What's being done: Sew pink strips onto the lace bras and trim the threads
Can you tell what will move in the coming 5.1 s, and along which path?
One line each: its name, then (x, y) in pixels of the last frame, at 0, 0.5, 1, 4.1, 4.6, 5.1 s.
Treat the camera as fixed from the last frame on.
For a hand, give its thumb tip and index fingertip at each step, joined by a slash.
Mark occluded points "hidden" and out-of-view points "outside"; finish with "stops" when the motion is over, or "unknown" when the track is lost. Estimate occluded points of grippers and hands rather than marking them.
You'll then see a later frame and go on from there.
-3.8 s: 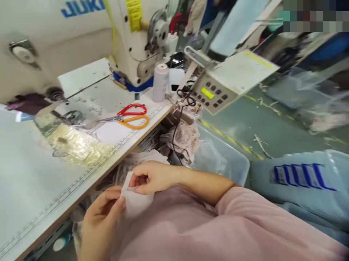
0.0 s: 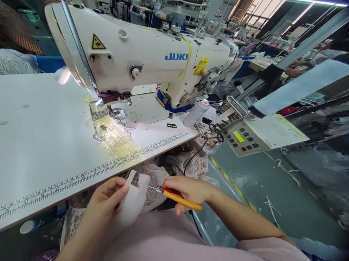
scissors with red and orange handles: (165, 191) (159, 193) (163, 186) (149, 202) (164, 181) (153, 177)
pale pink lace bra: (134, 200) (135, 200) (137, 200) (119, 216) (138, 208) (149, 203)
left hand: (128, 186)/(127, 189) (134, 184)/(128, 191) (139, 187)/(134, 193) unknown
right hand: (173, 225)/(173, 196) (158, 225)/(167, 197) (153, 204)/(169, 192) (147, 215)/(155, 204) (152, 198)/(159, 186) (140, 196)/(148, 181)

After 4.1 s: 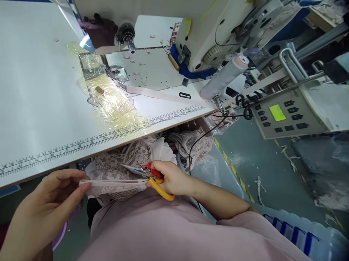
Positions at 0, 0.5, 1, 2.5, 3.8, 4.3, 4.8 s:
scissors with red and orange handles: (151, 176) (173, 156) (162, 151) (163, 170) (164, 165) (146, 162) (149, 162)
pale pink lace bra: (120, 186) (139, 183) (151, 178) (136, 184) (140, 178) (134, 182) (134, 180)
right hand: (148, 186)/(157, 178) (155, 173)/(162, 161) (141, 172)/(151, 156) (158, 197)/(170, 173) (153, 179)/(169, 166) (129, 183)/(142, 165) (130, 177)/(145, 164)

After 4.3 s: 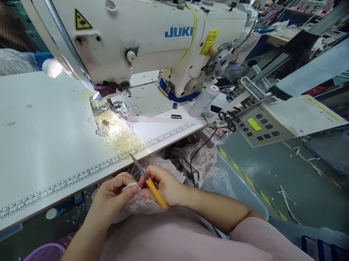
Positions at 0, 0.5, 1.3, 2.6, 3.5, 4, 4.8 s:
scissors with red and orange handles: (149, 181) (152, 181) (156, 173) (164, 179) (173, 181) (179, 184) (179, 186)
pale pink lace bra: (139, 202) (139, 200) (143, 197) (147, 198) (151, 197) (153, 196) (155, 195)
left hand: (139, 184)/(135, 192) (137, 183)/(138, 189) (144, 183)/(144, 187) (137, 186)/(140, 190) (149, 185)/(151, 195) (148, 184)/(147, 196) (150, 186)/(147, 198)
right hand: (135, 202)/(145, 184) (135, 197)/(148, 183) (142, 196)/(151, 180) (147, 195)/(157, 181) (171, 206)/(176, 182) (178, 207)/(185, 184) (177, 197)/(188, 187)

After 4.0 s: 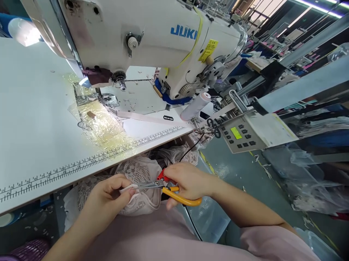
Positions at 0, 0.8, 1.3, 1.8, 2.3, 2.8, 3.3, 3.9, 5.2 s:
scissors with red and orange handles: (165, 186) (166, 188) (164, 188) (165, 180) (152, 178) (164, 183) (168, 184) (169, 187) (168, 187)
left hand: (135, 186)/(132, 199) (136, 188)/(132, 201) (137, 187)/(131, 201) (134, 179)/(132, 177) (132, 185)/(132, 181) (138, 183)/(135, 191) (138, 186)/(135, 193) (140, 187)/(137, 196) (142, 186)/(136, 196)
right hand: (163, 210)/(171, 186) (163, 200)/(174, 189) (161, 201)/(173, 191) (151, 200)/(161, 184) (135, 198)/(145, 185) (157, 204)/(169, 182) (164, 197)/(171, 182) (165, 202)/(177, 186) (165, 198)/(172, 188)

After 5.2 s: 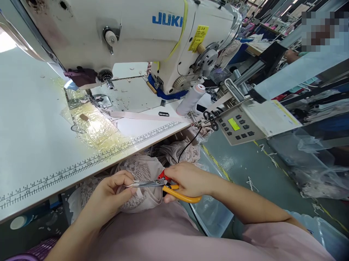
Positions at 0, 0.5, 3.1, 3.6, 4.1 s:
scissors with red and orange handles: (166, 185) (166, 185) (134, 93) stops
pale pink lace bra: (141, 196) (142, 197) (43, 252) hidden outside
right hand: (164, 195)/(171, 185) (163, 203)/(172, 184) (76, 239)/(77, 231) outside/(18, 193) (98, 128)/(88, 128)

